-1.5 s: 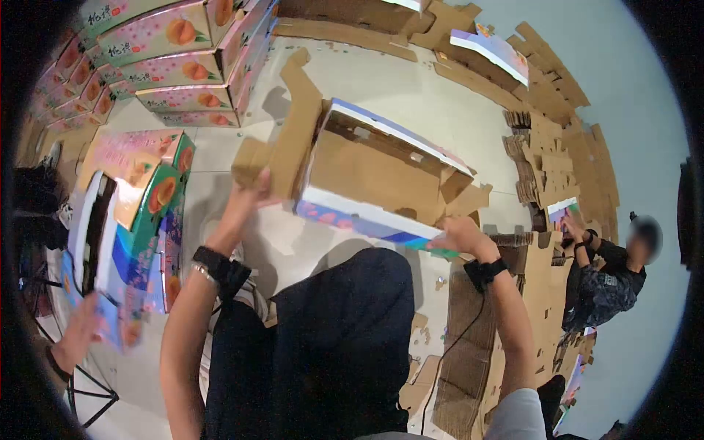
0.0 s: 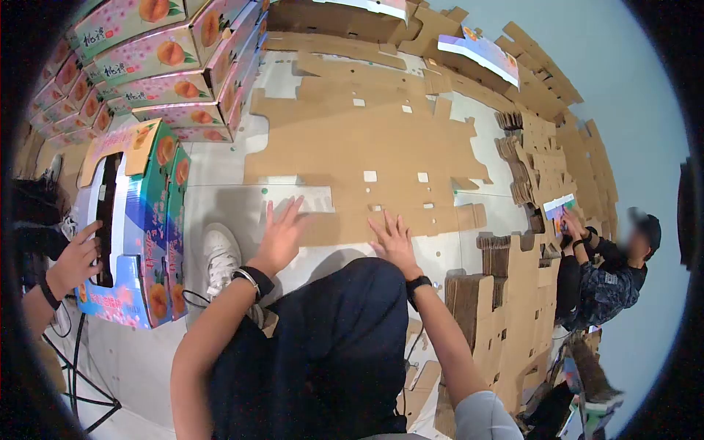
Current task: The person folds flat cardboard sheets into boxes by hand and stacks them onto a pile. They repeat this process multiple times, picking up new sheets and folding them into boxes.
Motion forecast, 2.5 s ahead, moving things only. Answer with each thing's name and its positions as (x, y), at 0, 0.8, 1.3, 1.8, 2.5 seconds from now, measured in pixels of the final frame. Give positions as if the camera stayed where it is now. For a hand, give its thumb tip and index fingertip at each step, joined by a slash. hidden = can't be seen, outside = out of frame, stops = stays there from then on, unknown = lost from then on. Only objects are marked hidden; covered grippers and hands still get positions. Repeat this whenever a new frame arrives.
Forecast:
die-cut cardboard box blank: (365, 159) (381, 140) stops
assembled colorful peach box: (127, 220) (127, 220) (113, 230) (110, 248) (392, 124)
left hand: (293, 236)/(311, 218) (206, 203)/(205, 176) (139, 252)/(111, 238) (147, 304)/(116, 286) (290, 289)/(281, 247)
right hand: (371, 244)/(371, 220) (315, 290)/(313, 279) (299, 309)/(299, 300) (285, 317)/(279, 301) (423, 191)/(443, 153)

